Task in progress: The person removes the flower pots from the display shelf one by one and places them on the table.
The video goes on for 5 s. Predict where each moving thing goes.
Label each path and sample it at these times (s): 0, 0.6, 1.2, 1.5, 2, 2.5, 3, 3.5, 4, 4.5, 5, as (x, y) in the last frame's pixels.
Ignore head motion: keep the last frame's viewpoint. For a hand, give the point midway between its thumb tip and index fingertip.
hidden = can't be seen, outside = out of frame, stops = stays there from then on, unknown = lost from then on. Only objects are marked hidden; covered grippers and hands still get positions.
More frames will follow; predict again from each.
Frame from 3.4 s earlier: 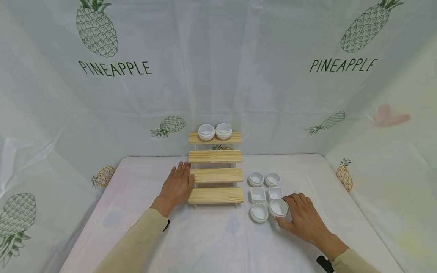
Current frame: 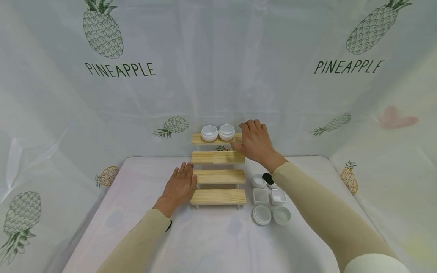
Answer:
small round white flower pot: (227, 133) (226, 133) (225, 133) (225, 133) (226, 135) (227, 139) (232, 148) (239, 168) (245, 190) (255, 221) (261, 237)
right hand: (238, 135) (231, 135) (229, 135) (229, 135) (229, 135) (231, 139) (235, 149) (242, 169) (248, 192) (256, 225) (263, 240)

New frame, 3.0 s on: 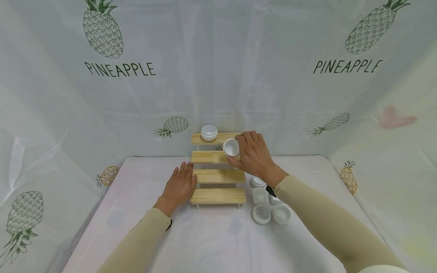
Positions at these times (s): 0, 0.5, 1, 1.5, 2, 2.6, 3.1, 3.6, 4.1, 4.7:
small round white flower pot: (231, 148) (238, 167) (245, 189) (254, 220) (261, 236) stops
right hand: (235, 149) (241, 168) (248, 191) (256, 224) (262, 239) (265, 238) (266, 239) (266, 238) (264, 230) (250, 190)

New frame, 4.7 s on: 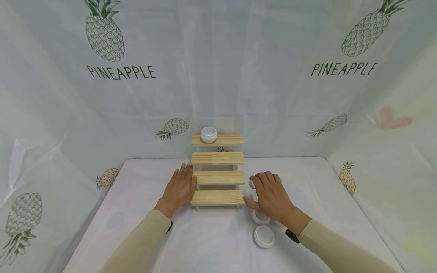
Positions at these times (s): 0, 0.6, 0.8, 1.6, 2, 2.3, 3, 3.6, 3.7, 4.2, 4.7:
small round white flower pot: (209, 135) (209, 135) (209, 135) (206, 135) (205, 136) (208, 137) (213, 143) (220, 155) (222, 159) (242, 181) (265, 210)
right hand: (250, 190) (226, 152) (219, 139) (209, 137) (209, 137) (212, 139) (217, 145) (225, 159) (227, 162) (246, 184) (268, 213)

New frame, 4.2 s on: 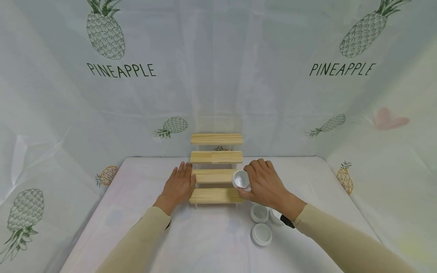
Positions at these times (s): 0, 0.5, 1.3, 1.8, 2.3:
small round white flower pot: (241, 180) (263, 208) (283, 234) stops
right hand: (245, 183) (266, 211) (287, 237) stops

